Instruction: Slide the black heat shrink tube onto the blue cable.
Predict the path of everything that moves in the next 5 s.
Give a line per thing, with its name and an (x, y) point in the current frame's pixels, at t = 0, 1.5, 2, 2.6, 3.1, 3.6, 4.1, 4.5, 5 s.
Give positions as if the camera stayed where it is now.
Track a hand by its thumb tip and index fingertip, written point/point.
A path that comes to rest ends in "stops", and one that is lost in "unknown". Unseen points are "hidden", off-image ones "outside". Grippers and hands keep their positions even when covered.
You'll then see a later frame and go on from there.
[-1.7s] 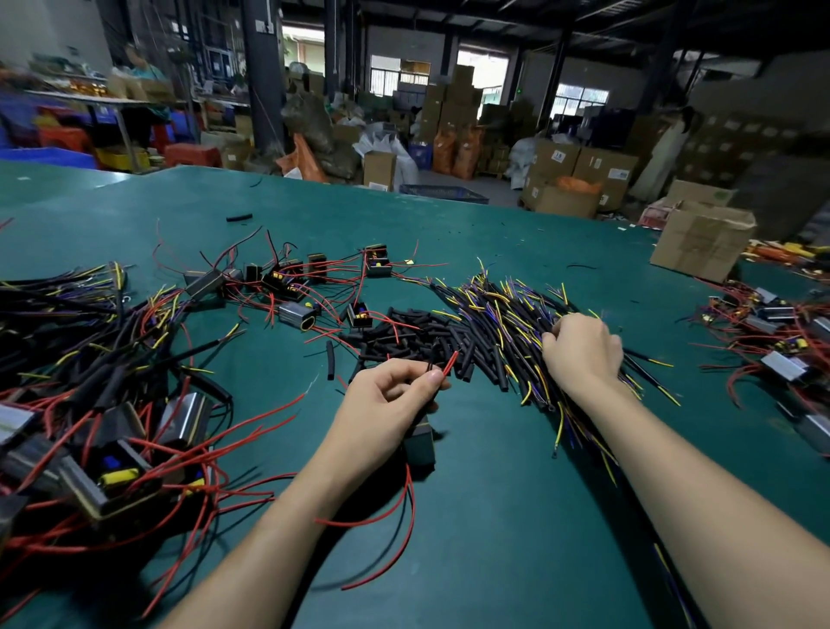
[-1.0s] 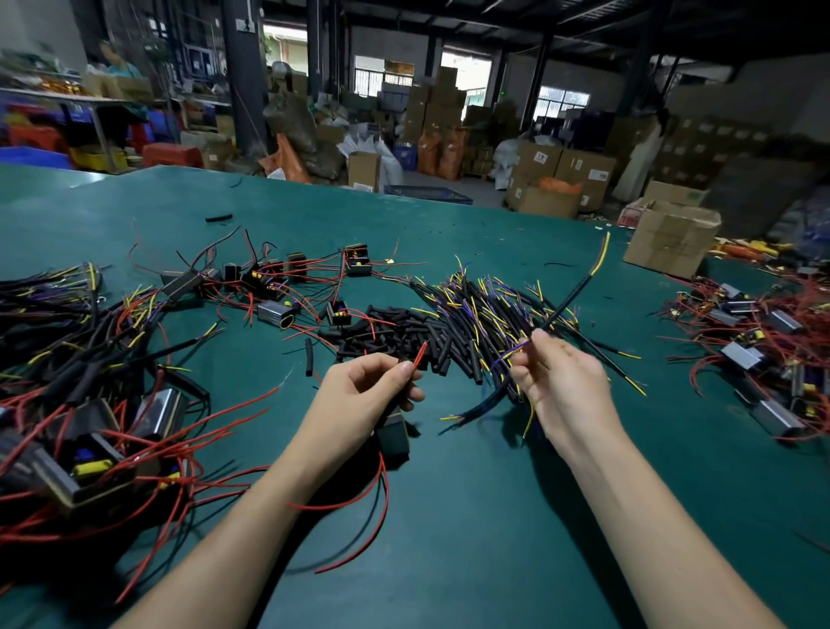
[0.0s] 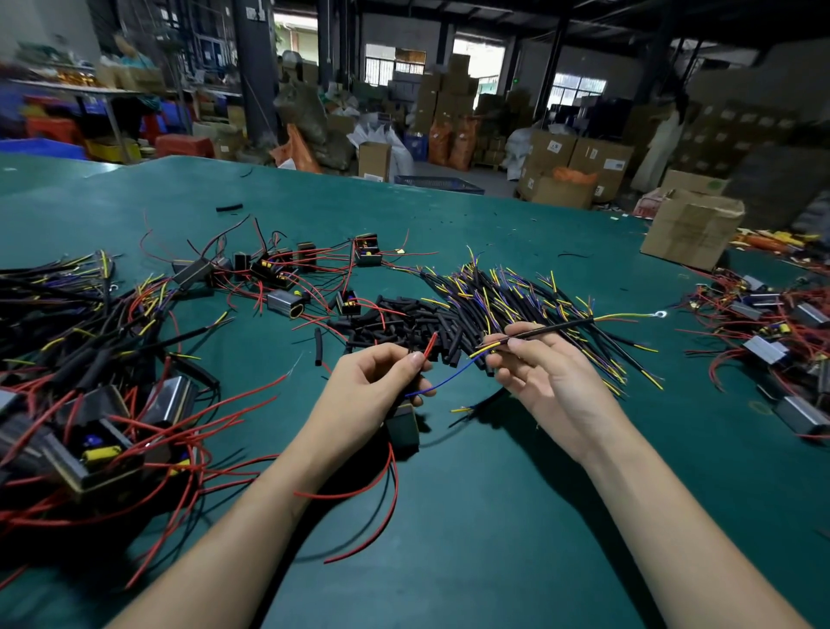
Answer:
small black module with red wires: (403, 427) (394, 406) (395, 408) (395, 409) (396, 413) (404, 419) (403, 427) stops
black sleeved cable with blue and yellow wires: (545, 329) (566, 354) (564, 351) (580, 266) (621, 335) stops
black sleeved cable with blue and yellow wires: (493, 401) (493, 401) (493, 401) (493, 401) (501, 400) (522, 413) (488, 404) (485, 402) (434, 367)
short black heat shrink tube: (411, 381) (387, 362) (389, 364) (389, 364) (392, 368) (409, 372) hidden hidden hidden
left hand: (419, 355)/(429, 371) (388, 332)/(402, 349) (391, 334)/(405, 349) (393, 334)/(407, 351) (398, 337)/(410, 355) (417, 348)/(423, 343) (433, 353)/(434, 362) (430, 354)/(427, 378) (427, 353)/(430, 378)
right hand: (505, 340)/(509, 328) (531, 348)/(537, 347) (521, 347)/(527, 334) (579, 276)/(578, 274) (526, 344)/(548, 353) (482, 321)/(484, 331) (448, 368)/(441, 368) (464, 353)/(459, 355) (442, 363)/(442, 371)

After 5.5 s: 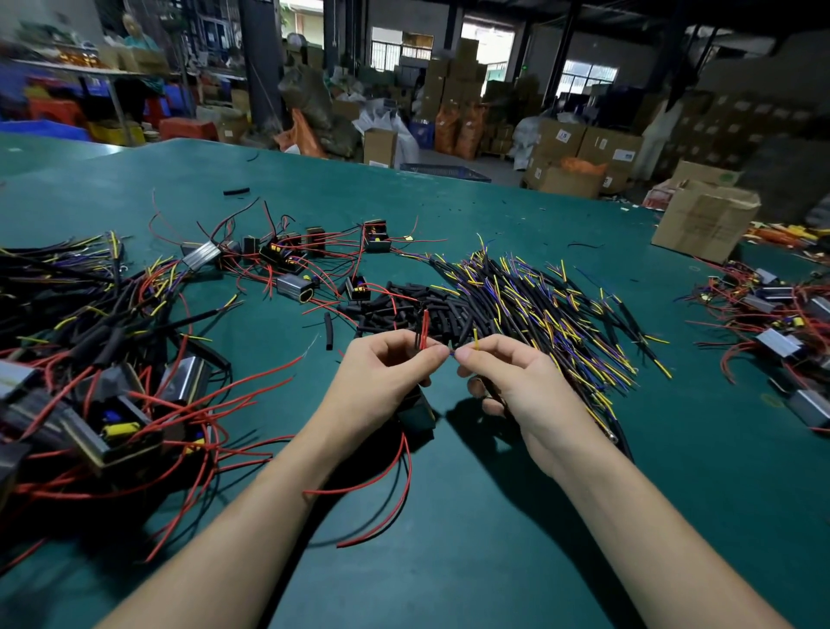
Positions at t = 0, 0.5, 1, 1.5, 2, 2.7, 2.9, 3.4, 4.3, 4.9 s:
small black module with red wires: (416, 414) (417, 413) (402, 391) (399, 388) (402, 388) (413, 404) (413, 406) (410, 404) (419, 417) hidden
black sleeved cable with blue and yellow wires: (494, 392) (501, 399) (471, 386) (467, 384) (474, 363) (484, 355) (475, 361) (491, 380) (499, 374) (506, 360)
left hand: (447, 346)/(446, 357) (445, 344)/(444, 356) (405, 320)/(410, 330) (400, 316)/(403, 328) (406, 316)/(410, 328) (437, 347)/(441, 352) (438, 345)/(440, 355) (422, 335)/(428, 358) (438, 334)/(437, 336) (443, 349)/(459, 333)
right hand: (454, 349)/(459, 358) (478, 333)/(465, 337) (542, 328)/(524, 326) (502, 356)/(487, 354) (473, 378)/(469, 371) (490, 339)/(486, 365) (480, 334)/(481, 357) (448, 361)/(438, 357) (464, 361)/(465, 367) (467, 346)/(463, 351)

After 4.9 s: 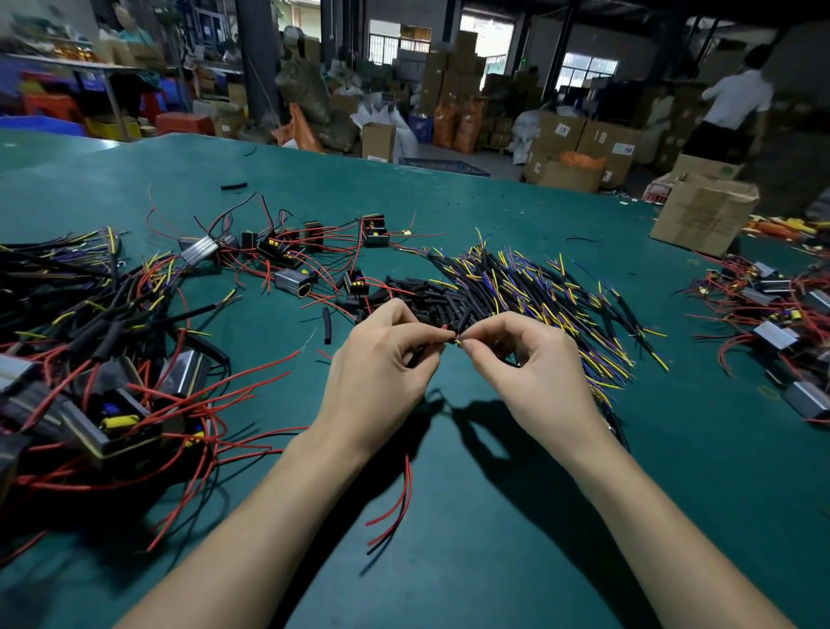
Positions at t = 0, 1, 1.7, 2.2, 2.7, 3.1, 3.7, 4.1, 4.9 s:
small black module with red wires: hidden hidden hidden (398, 427) (405, 438) (398, 437) (387, 432) (385, 432) (378, 427)
black sleeved cable with blue and yellow wires: (503, 353) (578, 341) (507, 365) (454, 366) (498, 371) (484, 377) (498, 355) (486, 374) (504, 353)
left hand: (441, 342)/(457, 327) (456, 348)/(451, 359) (458, 365)/(446, 371) (443, 354)/(440, 374) (457, 369)/(446, 373) (439, 371)/(447, 386) (443, 346)/(441, 357) (442, 350)/(440, 365) (434, 335)/(430, 358)
right hand: (465, 340)/(461, 344) (469, 351)/(472, 359) (467, 369)/(472, 380) (467, 364)/(463, 369) (462, 368)/(468, 378) (462, 370)/(467, 380) (447, 344)/(447, 351) (455, 357)/(456, 362) (459, 346)/(444, 346)

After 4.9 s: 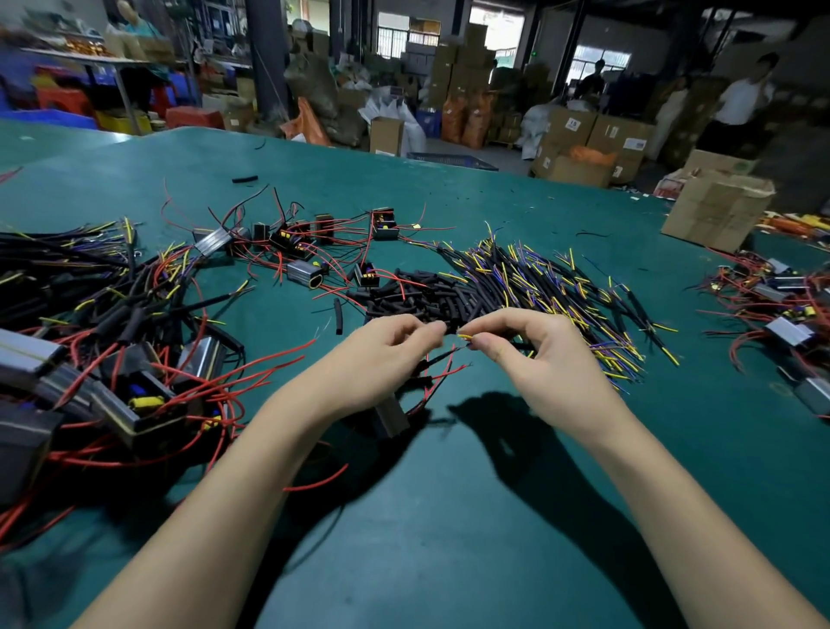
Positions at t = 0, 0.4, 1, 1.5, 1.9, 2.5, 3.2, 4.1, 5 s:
black sleeved cable with blue and yellow wires: (516, 344) (518, 355) (511, 365) (509, 346) (506, 347) (515, 356) (496, 363) (500, 359) (512, 351)
left hand: (446, 325)/(442, 348) (446, 359)/(443, 373) (445, 369)/(453, 366) (450, 344)/(451, 341) (472, 354)/(469, 345) (464, 339)/(463, 344) (462, 347)/(440, 368) (451, 342)/(446, 361) (455, 346)/(460, 347)
right hand: (471, 336)/(456, 336) (468, 355)/(455, 350) (470, 370)/(475, 365) (475, 346)/(476, 344) (474, 349)/(458, 344) (468, 352)/(470, 356) (467, 353)/(466, 356) (460, 349)/(461, 355) (467, 340)/(463, 344)

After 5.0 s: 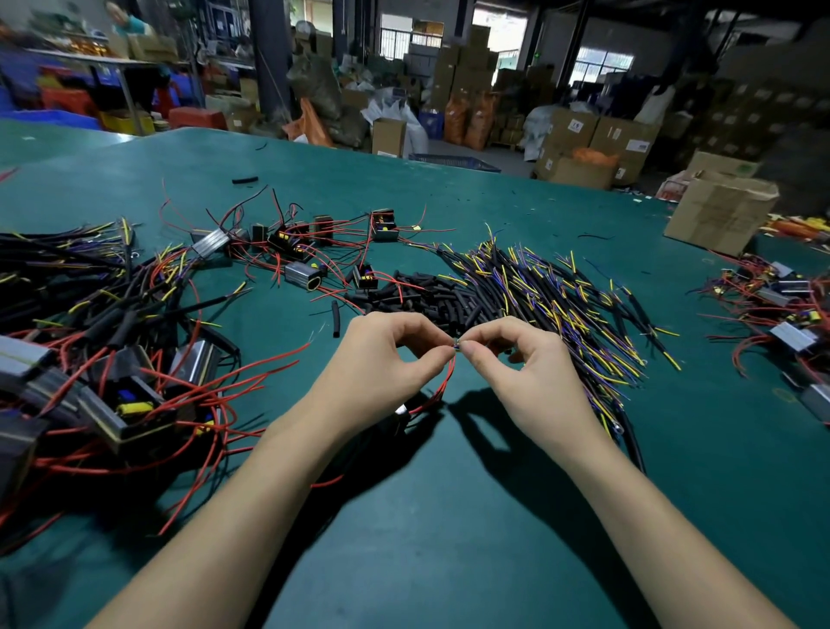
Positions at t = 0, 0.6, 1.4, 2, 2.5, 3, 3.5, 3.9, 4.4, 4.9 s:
small black module with red wires: (393, 415) (385, 417) (383, 428) hidden hidden hidden hidden hidden (376, 417) (381, 433)
black sleeved cable with blue and yellow wires: (508, 355) (473, 353) (576, 366) (497, 364) (506, 360) (491, 378) (490, 373) (496, 372) (502, 378) (504, 371)
short black heat shrink tube: hidden hidden hidden hidden hidden hidden hidden hidden (416, 380) (447, 365)
left hand: (451, 350)/(456, 351) (440, 343)/(441, 362) (446, 346)/(447, 366) (442, 371)/(443, 357) (456, 366)/(443, 375) (453, 370)/(450, 373) (446, 367)/(446, 372) (448, 368)/(446, 367) (426, 391)/(417, 360) (437, 366)/(445, 363)
right hand: (463, 344)/(459, 349) (464, 341)/(460, 347) (465, 342)/(466, 355) (455, 361)/(451, 372) (463, 363)/(460, 374) (463, 372)/(464, 375) (457, 365)/(458, 369) (453, 364)/(456, 370) (462, 366)/(465, 372) (464, 361)/(466, 365)

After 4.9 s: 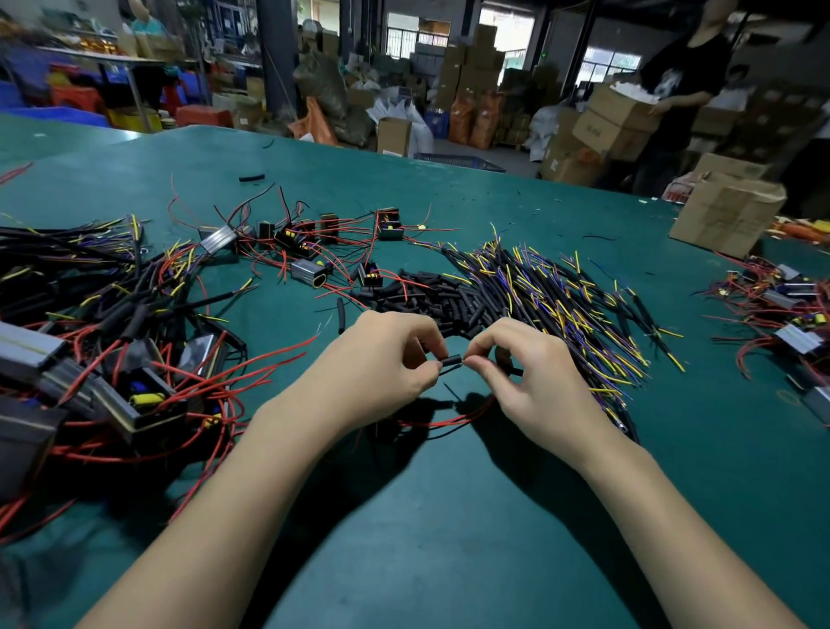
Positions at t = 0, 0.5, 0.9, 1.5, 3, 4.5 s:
black sleeved cable with blue and yellow wires: (507, 368) (513, 350) (515, 350) (526, 361) (518, 355) (511, 356)
short black heat shrink tube: (450, 362) (459, 356) (460, 353) (467, 353) (461, 368) (458, 373)
left hand: (440, 362)/(448, 360) (451, 358)/(459, 358) (447, 354)/(465, 357) (457, 350)/(471, 354) (459, 366)/(454, 365) (456, 367)/(449, 344)
right hand: (467, 358)/(469, 362) (472, 350)/(473, 356) (469, 353)/(476, 356) (483, 362)/(488, 364) (482, 367)/(480, 366) (479, 361)/(476, 362)

